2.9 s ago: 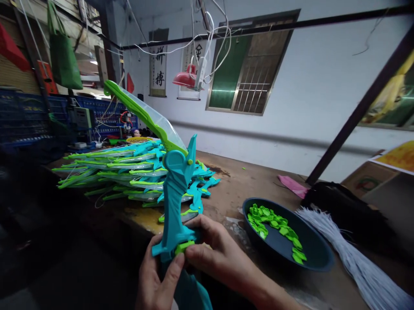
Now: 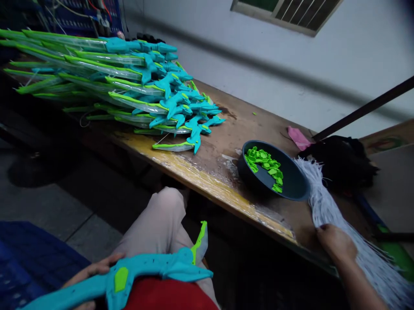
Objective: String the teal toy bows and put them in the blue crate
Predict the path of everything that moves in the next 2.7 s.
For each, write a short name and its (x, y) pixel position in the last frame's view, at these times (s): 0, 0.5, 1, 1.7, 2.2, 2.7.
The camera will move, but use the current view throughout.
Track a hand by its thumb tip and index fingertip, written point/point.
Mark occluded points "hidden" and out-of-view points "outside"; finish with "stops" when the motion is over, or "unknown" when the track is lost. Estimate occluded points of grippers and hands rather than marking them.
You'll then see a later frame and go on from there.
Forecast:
teal and green toy bow: (122, 280) (153, 261) (187, 241) (187, 241) (191, 253) (212, 269)
white string: hidden hidden (207, 211) (231, 238) (273, 247) (325, 259)
right hand: (319, 226)/(322, 233) (327, 217)/(328, 222) (186, 259)/(187, 264) (270, 228)/(263, 221) unknown

